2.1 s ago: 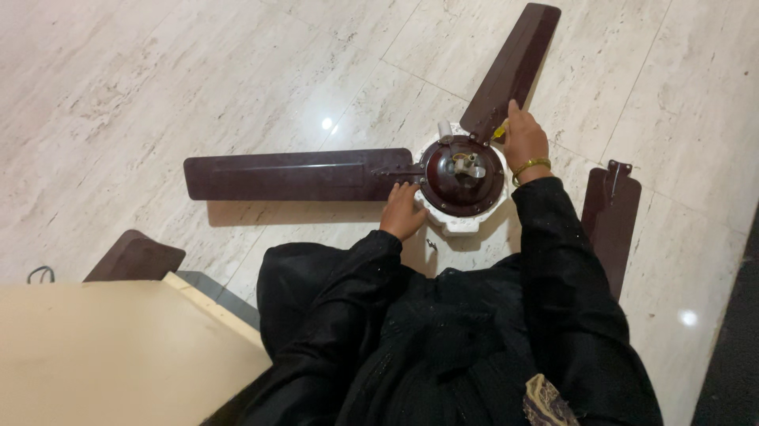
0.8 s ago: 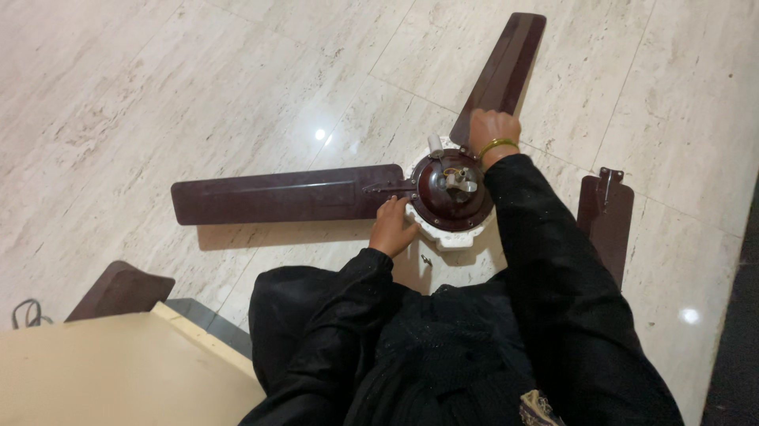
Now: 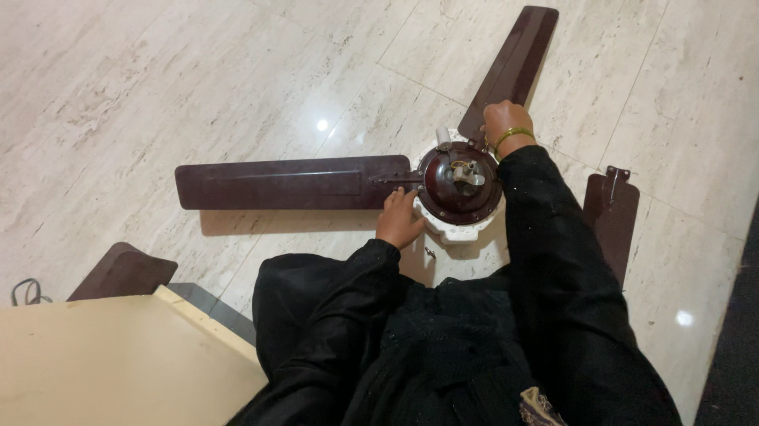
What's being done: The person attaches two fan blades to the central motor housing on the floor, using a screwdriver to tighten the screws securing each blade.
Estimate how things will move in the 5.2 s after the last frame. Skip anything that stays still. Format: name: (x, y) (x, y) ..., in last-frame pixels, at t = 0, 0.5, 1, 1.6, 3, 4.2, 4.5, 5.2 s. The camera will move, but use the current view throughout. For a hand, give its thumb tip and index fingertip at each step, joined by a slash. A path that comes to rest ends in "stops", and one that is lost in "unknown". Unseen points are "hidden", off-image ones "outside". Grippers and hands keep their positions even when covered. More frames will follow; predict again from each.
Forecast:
yellow-handled screwdriver: hidden (494, 140) (494, 136) (493, 131) (493, 135) (521, 139) (503, 135) (495, 138)
right hand: (485, 128)/(493, 124) (502, 117)/(514, 118) (488, 124)/(484, 118) (496, 127)/(504, 113) (490, 122)/(506, 120) (525, 137)/(529, 134) (509, 133)/(512, 132) (500, 133)/(505, 128)

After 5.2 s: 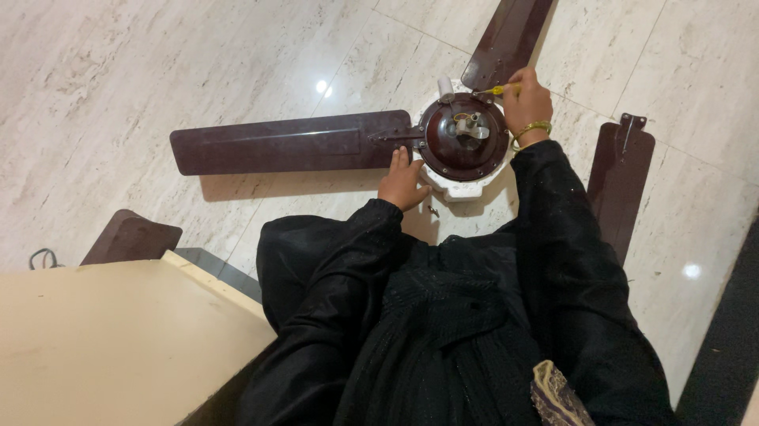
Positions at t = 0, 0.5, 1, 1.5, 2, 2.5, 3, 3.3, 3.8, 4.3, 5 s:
yellow-handled screwdriver: (503, 90) (489, 74) (494, 75) (489, 79) (495, 78) (491, 80) (490, 71) (489, 79) (483, 77) (486, 88) (535, 121)
right hand: (508, 84)/(514, 79) (495, 69)/(493, 50) (506, 64)/(502, 50) (495, 64)/(500, 59) (500, 65)/(508, 60) (498, 63)/(507, 60) (501, 65)/(492, 51) (492, 66)/(505, 66) (484, 60)/(489, 54) (477, 67)/(501, 71) (539, 110)/(536, 111)

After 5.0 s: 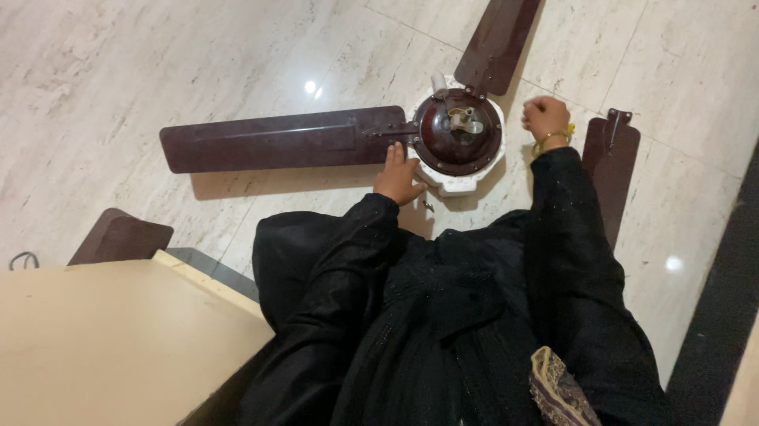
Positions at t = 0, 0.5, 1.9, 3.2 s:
yellow-handled screwdriver: (524, 114) (553, 135) (540, 126) (493, 150)
left hand: (422, 188)/(415, 161) (418, 189)/(412, 163) (415, 209)/(412, 162) (429, 213)/(426, 169)
right hand: (528, 103)/(525, 104) (531, 160)/(540, 133) (524, 133)/(528, 126) (500, 145)/(497, 137)

